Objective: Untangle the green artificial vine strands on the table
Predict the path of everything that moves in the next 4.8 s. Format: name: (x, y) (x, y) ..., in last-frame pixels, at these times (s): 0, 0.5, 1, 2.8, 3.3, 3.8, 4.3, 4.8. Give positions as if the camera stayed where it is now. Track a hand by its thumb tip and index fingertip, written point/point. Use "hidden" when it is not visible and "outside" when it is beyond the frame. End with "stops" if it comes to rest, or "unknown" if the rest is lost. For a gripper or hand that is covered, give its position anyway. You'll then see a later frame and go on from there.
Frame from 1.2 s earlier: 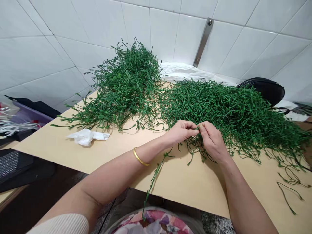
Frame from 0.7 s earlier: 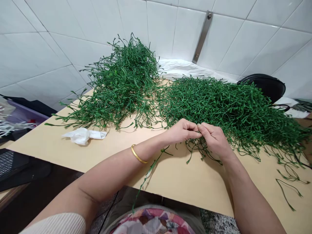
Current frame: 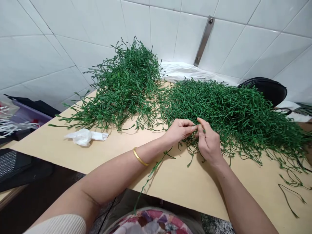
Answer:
green artificial vine strand: (159, 163) (162, 156) (174, 157) hidden hidden hidden hidden hidden
left hand: (201, 128)/(196, 132) (205, 131)/(195, 140) (181, 106)/(182, 113) (220, 133)/(220, 131) unknown
right hand: (200, 127)/(197, 120) (199, 137)/(201, 146) (200, 129)/(208, 116) (196, 133)/(195, 127) (191, 133)/(191, 128) stops

